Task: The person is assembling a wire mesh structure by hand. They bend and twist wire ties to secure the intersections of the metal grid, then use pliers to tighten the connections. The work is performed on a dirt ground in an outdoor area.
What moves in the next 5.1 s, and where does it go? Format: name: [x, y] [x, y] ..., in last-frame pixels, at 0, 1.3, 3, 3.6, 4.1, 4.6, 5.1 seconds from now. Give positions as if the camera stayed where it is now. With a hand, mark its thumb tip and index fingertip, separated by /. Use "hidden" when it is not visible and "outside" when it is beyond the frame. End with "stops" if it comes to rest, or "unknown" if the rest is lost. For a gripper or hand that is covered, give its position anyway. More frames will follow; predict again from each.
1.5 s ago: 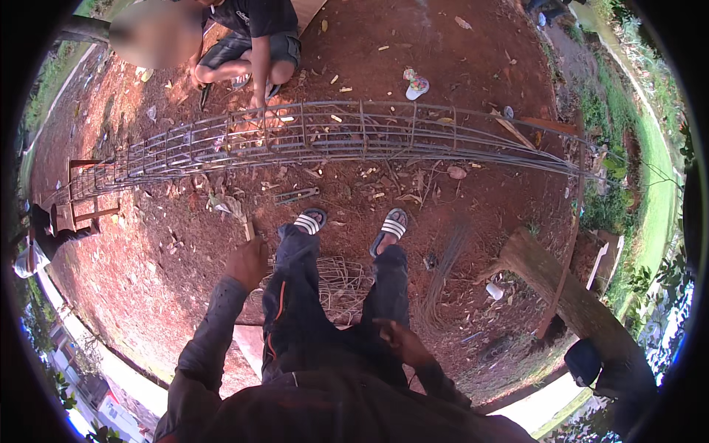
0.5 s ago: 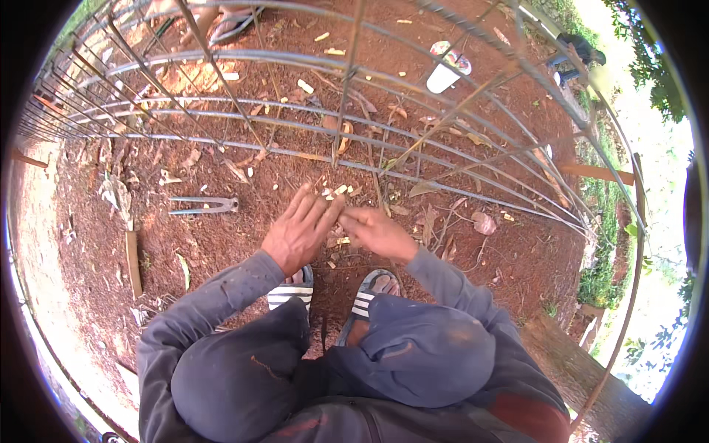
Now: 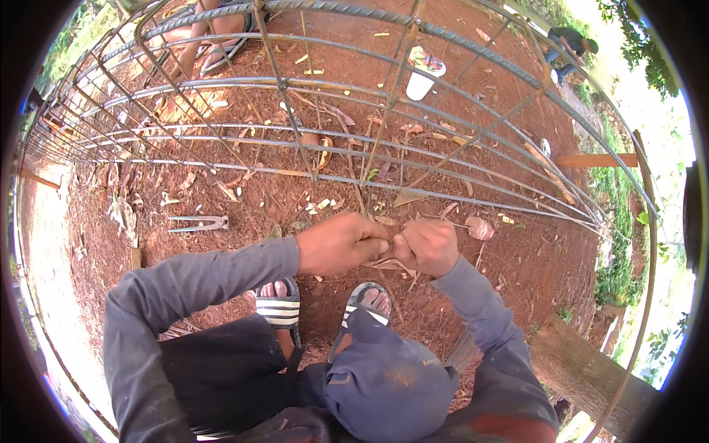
thin tie wire: [391, 239] [374, 144] [392, 185] [281, 223] [324, 151] [309, 156] [309, 141]
left hand: [383, 245]/[385, 245] [367, 139]/[375, 132] [387, 170]/[384, 178] [253, 215]/[252, 217] [318, 172]/[318, 171] [307, 182]/[311, 179] [305, 133]/[310, 128]
right hand: [397, 235]/[407, 237] [372, 168]/[377, 164] [388, 181]/[383, 182] [297, 220]/[293, 219] [333, 138]/[336, 127] [318, 124]/[319, 121] [314, 152]/[314, 148]

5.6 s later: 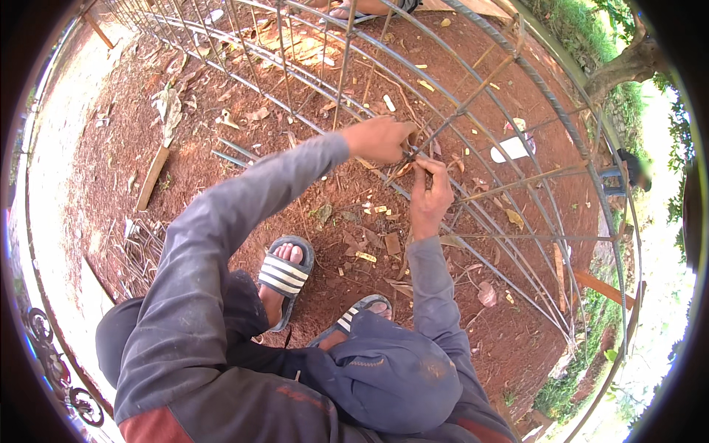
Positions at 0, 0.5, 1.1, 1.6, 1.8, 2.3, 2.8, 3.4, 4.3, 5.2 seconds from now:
thin tie wire: [413, 154] [401, 162] [413, 156] [397, 160] [396, 160] hidden hidden hidden hidden hidden
thin tie wire: hidden hidden hidden hidden hidden hidden hidden [472, 310] [454, 328] [450, 221]
left hand: [397, 149]/[406, 139] [377, 182]/[378, 167] [420, 183]/[418, 167] [395, 164]/[395, 174] [385, 156]/[382, 169] [384, 148]/[374, 140] [390, 152]/[380, 137] [477, 302]/[474, 294] [400, 135]/[407, 120] [440, 227]/[443, 223]
right hand: [417, 166]/[420, 164] [413, 169]/[416, 164] [404, 167]/[414, 158] [402, 175]/[410, 173] [401, 178]/[406, 177] [369, 257]/[373, 248] [431, 384]/[434, 387] [459, 328]/[469, 319] [473, 336]/[458, 326] [482, 238]/[474, 206]

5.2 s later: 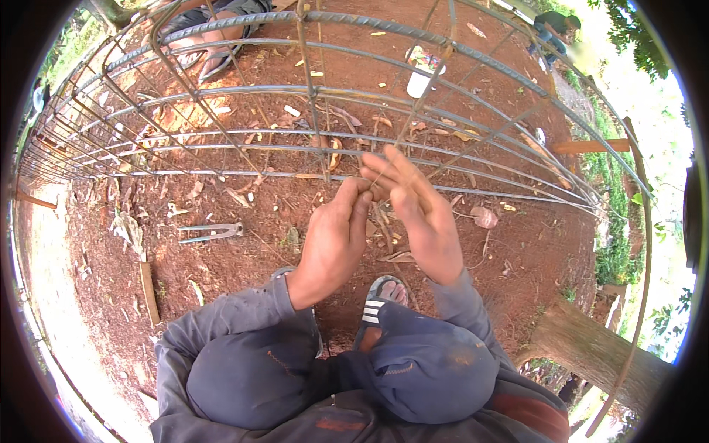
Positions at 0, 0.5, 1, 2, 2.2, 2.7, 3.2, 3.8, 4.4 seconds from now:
thin tie wire: [369, 186] [406, 205] [383, 201] [326, 190] [311, 188] [298, 217] [262, 202] [273, 199] [266, 143]
left hand: [364, 196]/[367, 190] [377, 232]/[382, 225] [322, 244]/[337, 232] [311, 203]/[314, 197] [298, 195]/[296, 191] [306, 234]/[306, 227] [267, 229]/[265, 228] [269, 223]/[282, 217] [267, 174]/[268, 166]
right hand: [401, 184]/[383, 158] [484, 159]/[471, 149] [442, 171]/[427, 177] [339, 178]/[327, 196] [327, 181]/[312, 199] [297, 169]/[294, 188] [256, 139]/[264, 166] [272, 143]/[273, 173] [262, 121]/[270, 117]

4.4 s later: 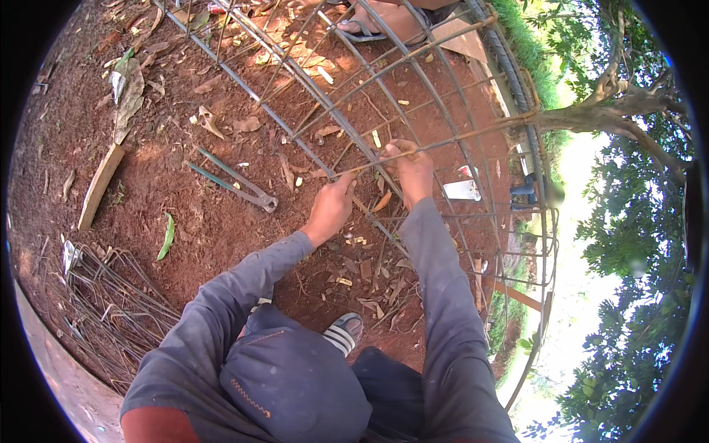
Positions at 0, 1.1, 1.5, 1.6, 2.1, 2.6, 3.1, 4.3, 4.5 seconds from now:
thin tie wire: [371, 164] [373, 161] [379, 160] [375, 159] [356, 167] [363, 176] [372, 168] hidden hidden
left hand: [350, 187]/[352, 179] [371, 152]/[367, 158] [367, 152]/[375, 147] [365, 142]/[376, 137] [342, 170]/[347, 159] [357, 189]/[352, 172] [358, 172]/[353, 172] [355, 148]/[344, 135] [347, 132]/[340, 119]
right hand: [389, 148]/[389, 146] [355, 174]/[369, 171] [355, 177]/[369, 167] [356, 177]/[370, 167] [374, 174]/[365, 162] [374, 175]/[369, 166] [393, 179]/[391, 169] [405, 374]/[405, 369] [380, 393]/[385, 394]

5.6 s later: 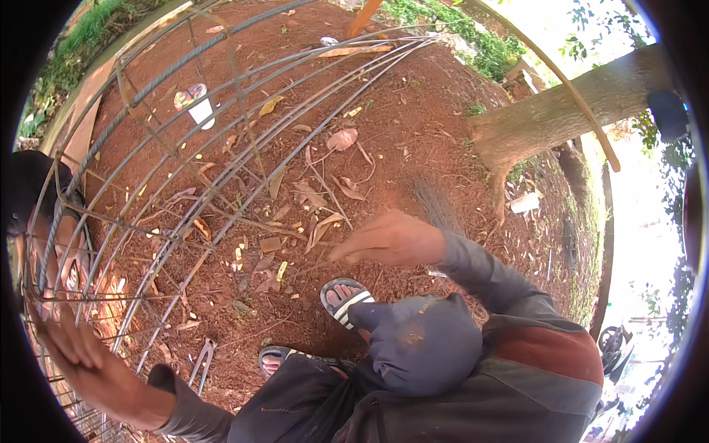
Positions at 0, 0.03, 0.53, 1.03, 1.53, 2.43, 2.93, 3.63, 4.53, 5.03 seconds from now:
thin tie wire: [330, 258] [338, 251] [395, 245] [223, 246] [278, 240] [297, 228] [273, 240] [257, 233] [211, 248] [212, 277]
right hand: [353, 264]/[337, 260] [363, 258]/[347, 254] [422, 218]/[394, 221] [237, 182]/[204, 197] [257, 140]/[230, 151] [340, 74]/[343, 102] [334, 88]/[332, 115] [275, 137]/[270, 165] [218, 221]/[223, 240] [218, 270]/[218, 284]

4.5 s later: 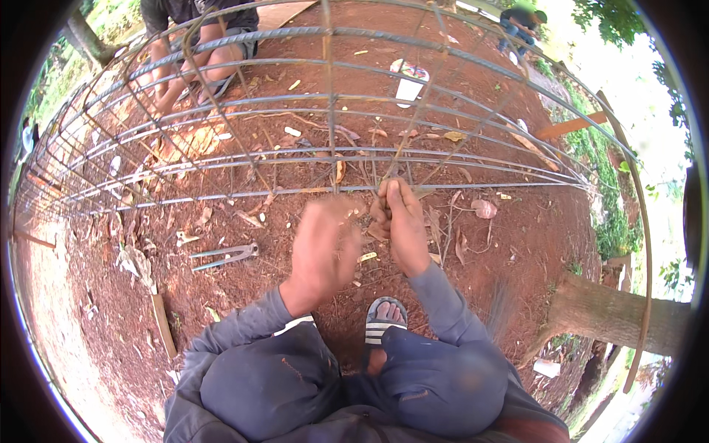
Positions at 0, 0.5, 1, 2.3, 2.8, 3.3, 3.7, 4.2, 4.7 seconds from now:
thin tie wire: [377, 194] [349, 212] [362, 211] [388, 226] [389, 218] [387, 213] [413, 197] [401, 206] [403, 215]
left hand: [364, 241]/[370, 219] [332, 208]/[349, 205] [356, 216]/[355, 217] [384, 239]/[377, 238] [387, 257]/[368, 250] [392, 255]/[390, 258] [375, 239]/[372, 223] [394, 250]/[382, 234] [378, 242]/[392, 260]
right hand: [396, 182]/[383, 197] [360, 213]/[345, 221] [377, 210]/[357, 205] [409, 180]/[401, 187] [423, 162]/[424, 175] [440, 148]/[434, 172] [467, 143]/[456, 168] [468, 141]/[456, 168] [467, 141]/[467, 167]

